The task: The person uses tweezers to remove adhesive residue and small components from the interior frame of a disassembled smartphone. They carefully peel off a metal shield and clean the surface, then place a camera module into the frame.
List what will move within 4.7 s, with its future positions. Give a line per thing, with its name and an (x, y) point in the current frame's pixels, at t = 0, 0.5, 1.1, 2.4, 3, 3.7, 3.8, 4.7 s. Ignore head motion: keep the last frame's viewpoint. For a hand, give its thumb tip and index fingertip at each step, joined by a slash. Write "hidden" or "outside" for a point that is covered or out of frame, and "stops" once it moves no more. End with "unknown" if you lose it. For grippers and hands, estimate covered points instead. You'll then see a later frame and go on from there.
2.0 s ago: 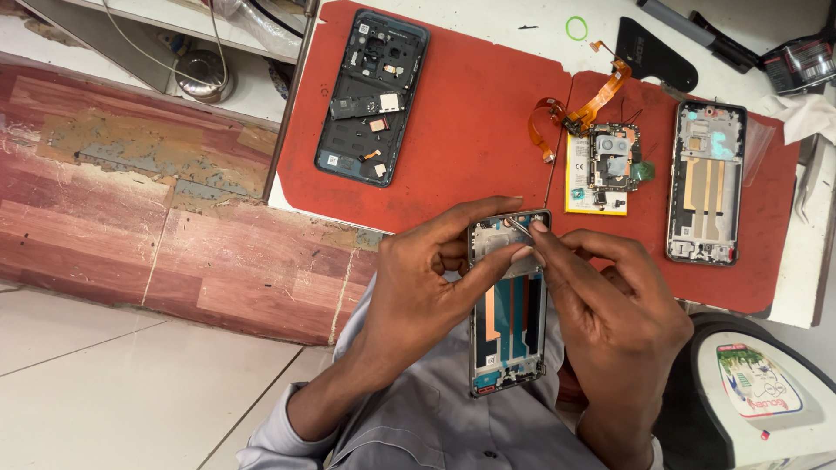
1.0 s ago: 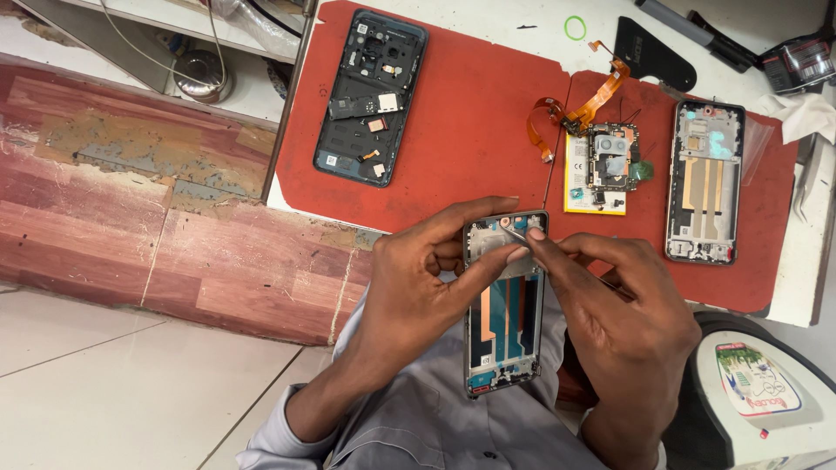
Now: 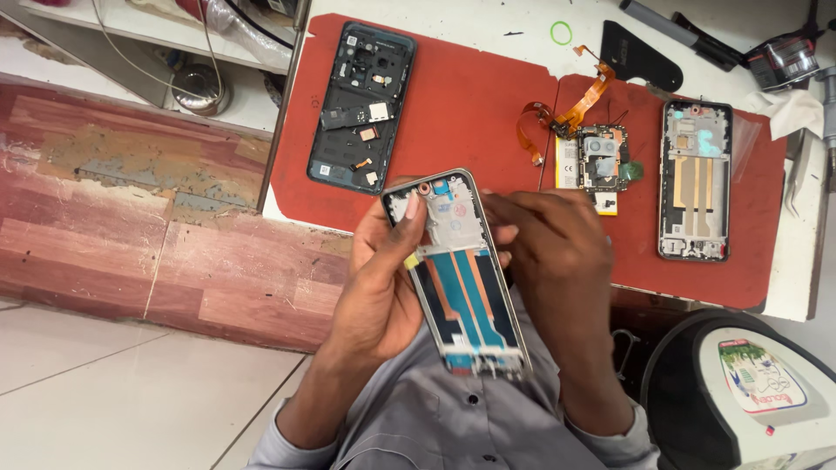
phone mid-frame with teal and copper strips: (456, 274) (448, 285) (462, 294) (474, 329) (434, 295) (458, 297) (487, 292) (468, 248)
small teal phone component: (560, 194) (560, 194) (588, 218) (548, 305) (558, 296) (569, 287) (571, 286) hidden
left hand: (406, 212)/(441, 201) (455, 234)/(440, 171) (480, 241)/(433, 159) (531, 316)/(529, 302) (486, 270)/(483, 263) (529, 291)/(526, 270) (555, 311)/(569, 249) (528, 264)/(536, 257)
right hand: (503, 229)/(497, 204) (587, 207)/(598, 177) (599, 219)/(610, 218) (565, 302)/(572, 307) (528, 313)/(530, 304) (548, 316)/(550, 301) (575, 294)/(578, 280) (552, 277)/(549, 254)

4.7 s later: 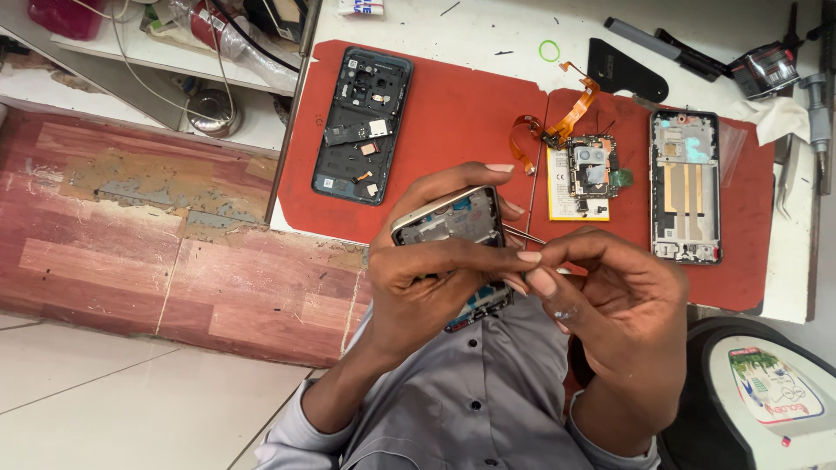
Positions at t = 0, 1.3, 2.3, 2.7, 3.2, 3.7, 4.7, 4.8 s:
phone mid-frame with teal and copper strips: (460, 251) (469, 267) (473, 267) (469, 272) (454, 248) (473, 288) (485, 291) (490, 288)
small teal phone component: hidden hidden hidden hidden hidden (538, 275) (562, 272) (568, 266)
left hand: (517, 265)/(522, 257) (513, 250)/(517, 247) (494, 233)/(498, 234) (501, 242)/(502, 230) (520, 268)/(524, 257) (532, 298)/(531, 265) (545, 295)/(546, 273) (549, 289)/(554, 268)
right hand: (544, 278)/(541, 257) (533, 261)/(533, 248) (540, 266)/(540, 274) (562, 247)/(570, 246) (540, 277)/(548, 252) (550, 283)/(560, 284) (569, 279)/(566, 281) (562, 274)/(567, 274)

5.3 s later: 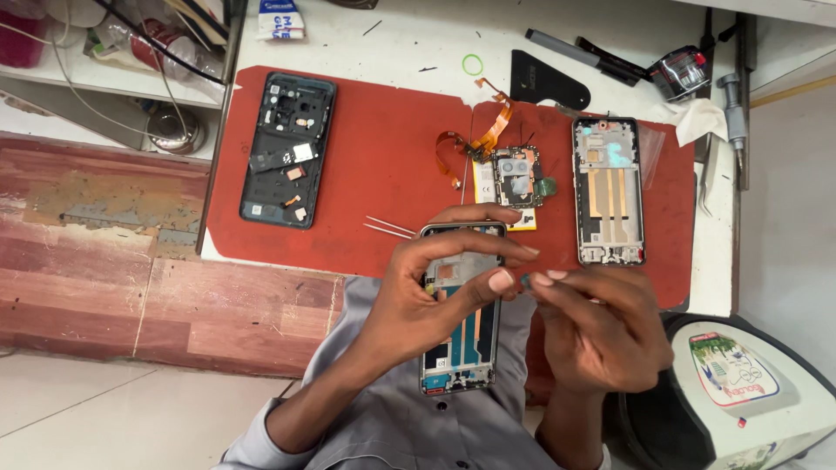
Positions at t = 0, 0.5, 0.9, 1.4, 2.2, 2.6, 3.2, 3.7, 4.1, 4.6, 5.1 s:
phone mid-frame with teal and copper strips: (461, 313) (457, 270) (451, 271) (410, 245) (418, 251) (434, 262) (432, 260) (434, 254) (435, 262) (430, 290) (450, 287)
small teal phone component: (526, 281) (543, 252) (576, 242) hidden hidden (492, 211) (465, 202) (463, 189) (464, 199) (461, 208) (472, 212)
left hand: (513, 285)/(526, 258) (404, 161)/(451, 122) (393, 168)/(456, 144) (358, 152)/(405, 139) (376, 161)/(422, 150) (362, 156)/(442, 133) (357, 160)/(443, 127) (377, 159)/(462, 128) (408, 187)/(474, 137) (373, 182)/(454, 154) (400, 197)/(465, 151)
right hand: (531, 280)/(548, 277) (549, 243)/(561, 245) (579, 235)/(596, 240) (612, 219)/(623, 221) (564, 233)/(576, 225) (497, 217)/(514, 210) (472, 210)/(486, 200) (468, 202)/(481, 194) (472, 213)/(486, 203) (472, 222)/(482, 202) (475, 223)/(507, 162)

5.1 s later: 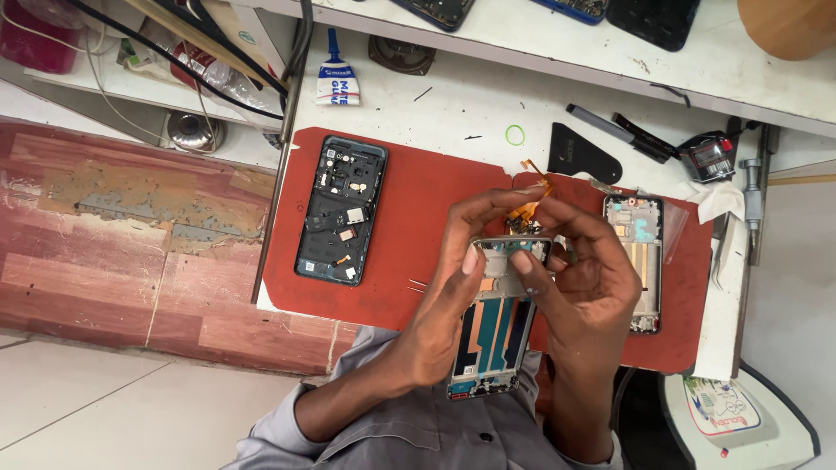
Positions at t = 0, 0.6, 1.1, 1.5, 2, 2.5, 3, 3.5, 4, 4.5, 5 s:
phone mid-frame with teal and copper strips: (496, 317) (494, 321) (498, 330) (497, 331) (497, 328) (497, 327) (504, 326) (500, 330) (506, 333) (511, 335) (519, 308)
left hand: (470, 247)/(518, 197) (476, 255)/(517, 204) (503, 269)/(511, 200) (503, 268)/(517, 209) (504, 266)/(518, 211) (503, 268)/(515, 212) (505, 271)/(506, 204) (499, 264)/(511, 200) (508, 270)/(506, 199) (517, 279)/(516, 209) (522, 293)/(524, 213)
right hand: (518, 257)/(550, 204) (511, 253)/(524, 225) (536, 269)/(534, 233) (534, 273)/(536, 237) (530, 269)/(532, 237) (530, 268)/(532, 239) (515, 258)/(519, 244) (509, 262)/(519, 249) (522, 268)/(526, 252) (534, 275)/(538, 257) (533, 282)/(541, 263)

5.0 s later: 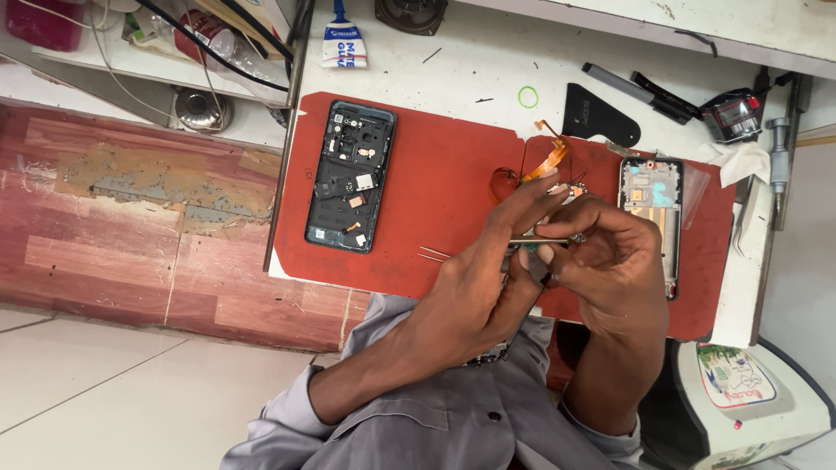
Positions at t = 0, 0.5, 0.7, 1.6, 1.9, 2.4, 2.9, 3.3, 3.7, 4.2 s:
phone mid-frame with teal and copper strips: (526, 277) (511, 314) (505, 315) (498, 366) (497, 390) (492, 388) (495, 369) (495, 385) (500, 391) (502, 406)
left hand: (529, 261)/(531, 175) (524, 251)/(528, 170) (524, 253)/(525, 168) (520, 310)/(524, 228) (516, 340)/(527, 260) (506, 330)/(514, 254) (454, 304)/(497, 227) (450, 337)/(502, 237) (530, 352)/(519, 249) (525, 353)/(494, 251)
right hand: (542, 252)/(550, 233) (537, 247)/(547, 235) (536, 248)/(552, 240) (530, 294)/(538, 282) (526, 313)/(534, 305) (539, 315)/(531, 290) (533, 290)/(518, 264) (541, 301)/(516, 277) (548, 319)/(530, 288) (554, 333)/(531, 299)

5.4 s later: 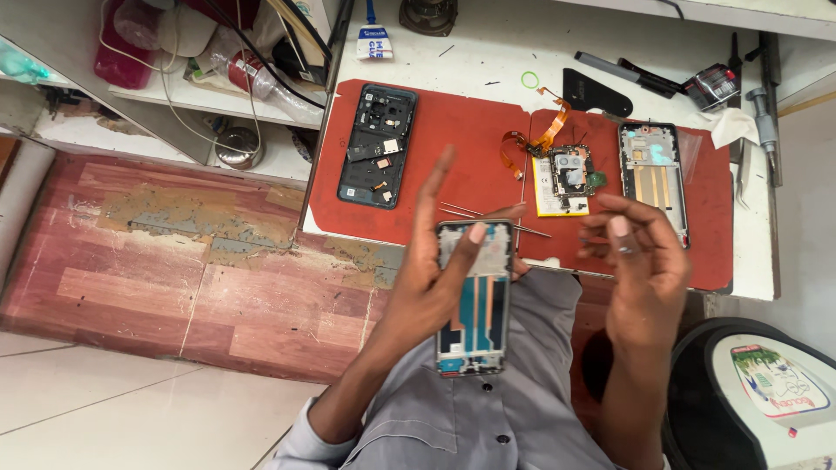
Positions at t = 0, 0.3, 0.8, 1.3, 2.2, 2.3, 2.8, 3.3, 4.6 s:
phone mid-frame with teal and copper strips: (473, 299) (482, 312) (485, 315) (467, 276) (472, 278) (476, 280) (475, 292) (476, 294) (481, 298)
metal tweezers: (494, 219) (494, 219) (494, 219) (494, 219) (511, 234) (496, 240) (500, 239) (506, 237) (517, 239)
left hand: (481, 229)/(447, 153) (498, 247)/(460, 161) (510, 266)/(472, 176) (399, 198)/(473, 170) (412, 190)/(502, 175) (419, 193)/(506, 181) (431, 203)/(513, 198) (436, 205)/(520, 202) (447, 203)/(528, 212)
right hand: (618, 224)/(606, 207) (609, 227)/(603, 259) (597, 247)/(598, 261) (511, 280)/(495, 288) (538, 240)/(551, 220) (520, 243)/(523, 224) (527, 243)/(531, 228) (529, 244)/(537, 224) (544, 245)/(556, 232)

